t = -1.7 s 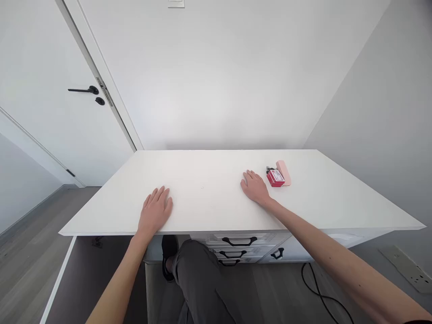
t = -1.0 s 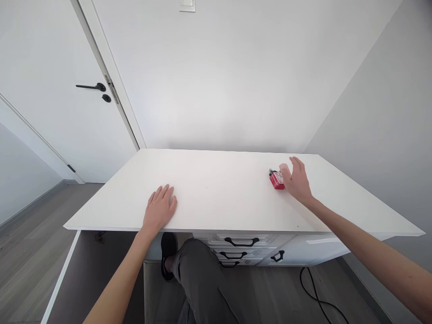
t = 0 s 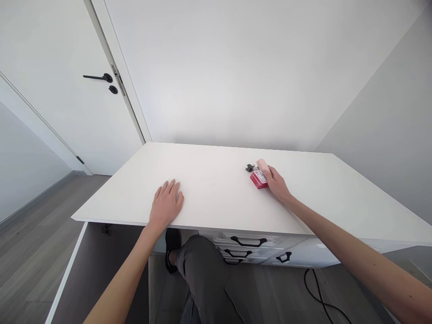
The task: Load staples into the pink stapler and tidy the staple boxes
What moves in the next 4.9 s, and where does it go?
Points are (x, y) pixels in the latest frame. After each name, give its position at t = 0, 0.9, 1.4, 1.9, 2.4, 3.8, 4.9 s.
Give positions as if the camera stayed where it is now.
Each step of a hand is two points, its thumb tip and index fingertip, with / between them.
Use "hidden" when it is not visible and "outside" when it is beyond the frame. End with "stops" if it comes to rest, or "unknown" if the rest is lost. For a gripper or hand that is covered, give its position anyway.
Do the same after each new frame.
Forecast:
pink stapler: (264, 167) (241, 172) stops
bunch of black-headed keys: (250, 167) (230, 163) (230, 165) (201, 158) (165, 167) stops
red and white staple box: (259, 182) (233, 186) (232, 185) (232, 185) (232, 185) (165, 180) (159, 183)
red and white staple box: (259, 179) (233, 183) (232, 183) (232, 183) (232, 183) (169, 176) (170, 175)
red and white staple box: (260, 176) (233, 181) (232, 179) (232, 179) (232, 179) (178, 172) (181, 171)
left hand: (180, 193)/(179, 184) (208, 184)/(208, 175) (222, 170)/(234, 161) (207, 169)/(209, 160) (187, 174)/(185, 162) (176, 181)/(154, 170) (168, 181)/(153, 171)
right hand: (265, 169)/(262, 166) (247, 172)/(243, 167) (247, 169)/(241, 168) (248, 170)/(241, 169) (247, 171)/(241, 169) (247, 171)/(239, 171) (240, 183)/(238, 174)

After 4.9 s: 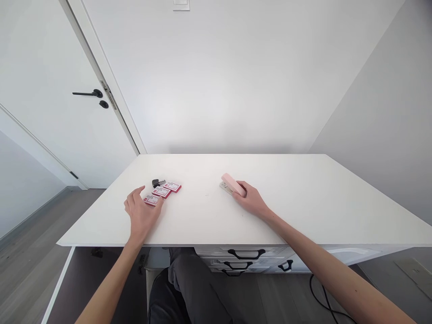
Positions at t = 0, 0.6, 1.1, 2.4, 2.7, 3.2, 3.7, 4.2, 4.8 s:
pink stapler: (233, 184) (224, 190) (221, 188) (221, 187) (221, 188) (222, 188) (223, 188) (221, 188) (219, 188)
left hand: (161, 197)/(145, 187) (203, 199)/(204, 195) (215, 198)/(214, 198) (228, 205)/(223, 203) (224, 204)/(227, 202) (219, 204)/(225, 204) (219, 204)/(222, 200) (215, 195)/(214, 199) (203, 193)/(206, 195)
right hand: (235, 194)/(233, 185) (227, 196)/(224, 190) (220, 198)/(219, 194) (228, 195)/(225, 193) (228, 196)/(225, 193) (228, 196)/(224, 193) (229, 196)/(226, 192) (228, 195)/(226, 191) (225, 192)/(229, 191)

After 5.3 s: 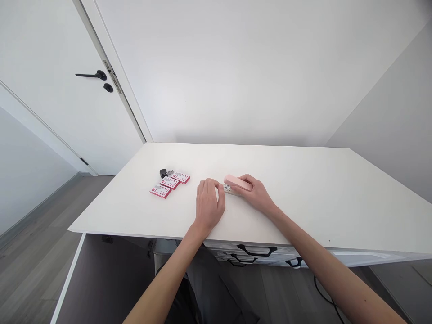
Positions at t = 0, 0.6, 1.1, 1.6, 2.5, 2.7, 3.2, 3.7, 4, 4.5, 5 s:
pink stapler: (237, 184) (236, 181) (200, 165) (189, 168) stops
red and white staple box: (161, 191) (161, 191) (161, 191) (161, 191) (161, 191) (161, 191) (155, 191) (156, 190) (186, 186) (199, 186) (193, 187)
strip of metal staples: hidden hidden hidden (203, 183) (200, 181) (201, 180) (214, 175) (213, 177) (210, 188) (213, 186) (213, 185)
left hand: (219, 186)/(221, 191) (229, 192)/(230, 191) (222, 186)/(220, 183) (210, 180)/(205, 180) (201, 177)/(197, 179) (202, 176)/(197, 179) (182, 186)/(177, 182) (166, 194)/(147, 186) (195, 195)/(176, 180) (191, 183)/(191, 181) (187, 183)/(187, 185)
right hand: (233, 186)/(236, 186) (234, 184)/(235, 181) (201, 167)/(202, 163) (211, 174)/(208, 174) (204, 180)/(199, 184) (204, 180)/(199, 182) (216, 173)/(213, 177) (215, 175)/(212, 178) (213, 188)/(207, 188) (216, 184)/(209, 186) (215, 183)/(210, 185)

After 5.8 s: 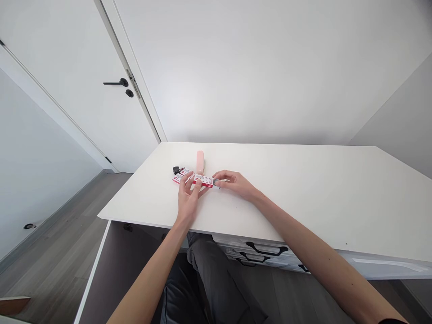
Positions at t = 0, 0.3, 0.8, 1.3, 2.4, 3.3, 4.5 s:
right hand: (216, 183)/(214, 182) (215, 183)/(214, 180) (217, 181)/(214, 180) (216, 180)/(215, 182) (215, 181)/(216, 182) (220, 175)/(216, 179) (221, 173)/(218, 178)

